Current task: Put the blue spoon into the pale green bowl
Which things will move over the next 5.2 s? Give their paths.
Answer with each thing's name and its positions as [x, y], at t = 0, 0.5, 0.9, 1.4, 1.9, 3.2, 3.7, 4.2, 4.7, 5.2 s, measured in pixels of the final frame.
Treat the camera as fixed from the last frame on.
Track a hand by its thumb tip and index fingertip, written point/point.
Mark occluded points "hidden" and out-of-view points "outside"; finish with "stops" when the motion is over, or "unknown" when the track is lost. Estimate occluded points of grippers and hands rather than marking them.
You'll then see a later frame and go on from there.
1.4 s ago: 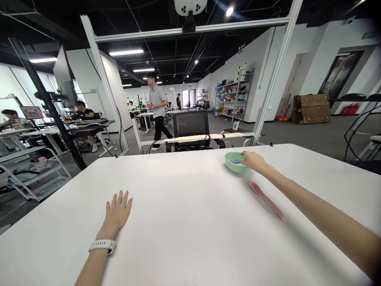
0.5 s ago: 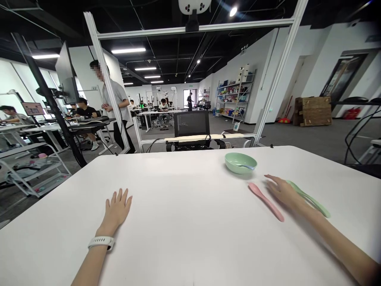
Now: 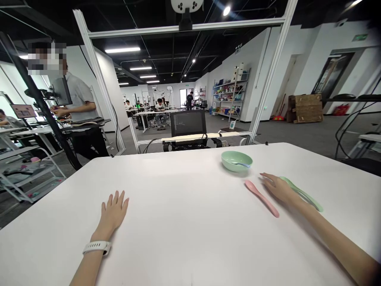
blue spoon: [242, 165] [241, 164] [237, 163] [217, 190] [218, 192] [220, 196] [220, 196] [219, 197] [222, 201] [222, 201]
left hand: [125, 200]/[122, 192] [125, 199]/[122, 192] [126, 200]/[123, 192] [133, 197]/[132, 185] [135, 201]/[134, 191] [154, 193]/[153, 183] stops
right hand: [264, 178]/[257, 176] [238, 158]/[240, 162] [236, 161]/[236, 161] [217, 188]/[219, 187] [216, 192]/[219, 192] [223, 200]/[219, 191] [221, 199]/[219, 191] [220, 201]/[219, 189] [253, 187]/[264, 196] [254, 197]/[263, 201]

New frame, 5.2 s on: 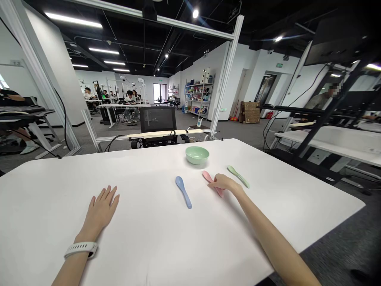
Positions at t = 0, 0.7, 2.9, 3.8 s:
pink spoon: [212, 183] [223, 171] [238, 176] [238, 176]
green spoon: [238, 176] [238, 176] [215, 182] [214, 183]
right hand: [209, 185]/[215, 187] [223, 176]/[227, 179] [213, 179]/[217, 181] [213, 182]/[215, 184]

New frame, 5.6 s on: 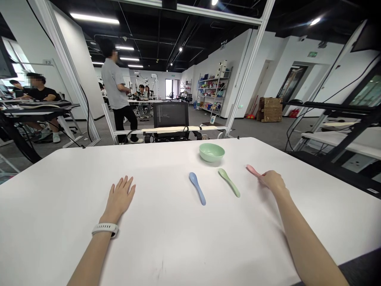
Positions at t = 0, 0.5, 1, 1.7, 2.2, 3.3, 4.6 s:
blue spoon: [198, 188] [198, 188] [198, 188] [198, 188] [198, 188] [203, 178] [218, 156]

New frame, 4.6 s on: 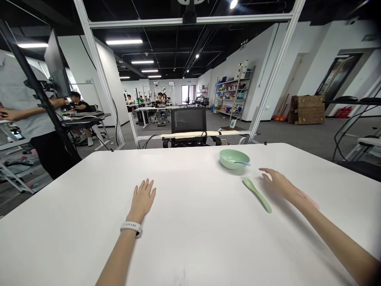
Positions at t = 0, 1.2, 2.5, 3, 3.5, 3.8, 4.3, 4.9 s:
blue spoon: [242, 163] [242, 162] [216, 193] stops
right hand: [264, 173]/[255, 170] [234, 162]/[237, 163] [216, 193]/[216, 193] [247, 177]/[247, 175] [249, 190]/[256, 191] [250, 193]/[256, 194] [251, 192]/[256, 193] [245, 183]/[251, 185]

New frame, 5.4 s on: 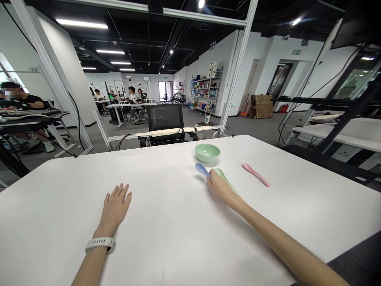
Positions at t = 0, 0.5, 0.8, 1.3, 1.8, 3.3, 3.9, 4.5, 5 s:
blue spoon: [206, 173] [214, 176] [197, 184] [196, 185] [196, 184] [222, 179] [223, 179] [222, 179] [224, 184]
green spoon: [225, 178] [208, 183] [198, 186] [199, 189] stops
right hand: [209, 178]/[208, 179] [215, 181]/[217, 185] [200, 188]/[202, 192] [198, 188]/[199, 193] [195, 187]/[200, 190] [226, 182]/[226, 183] [226, 182]/[226, 183] [226, 181]/[226, 183] [224, 177]/[227, 175]

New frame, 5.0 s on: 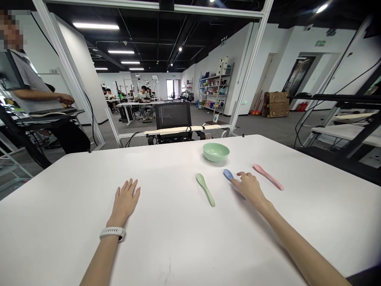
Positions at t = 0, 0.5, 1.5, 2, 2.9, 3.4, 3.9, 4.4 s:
right hand: [233, 178]/[236, 176] [205, 190]/[199, 182] [204, 192]/[199, 184] [205, 192]/[199, 186] [205, 192]/[198, 185] [206, 192]/[199, 185] [207, 190]/[200, 183] [241, 168]/[234, 164]

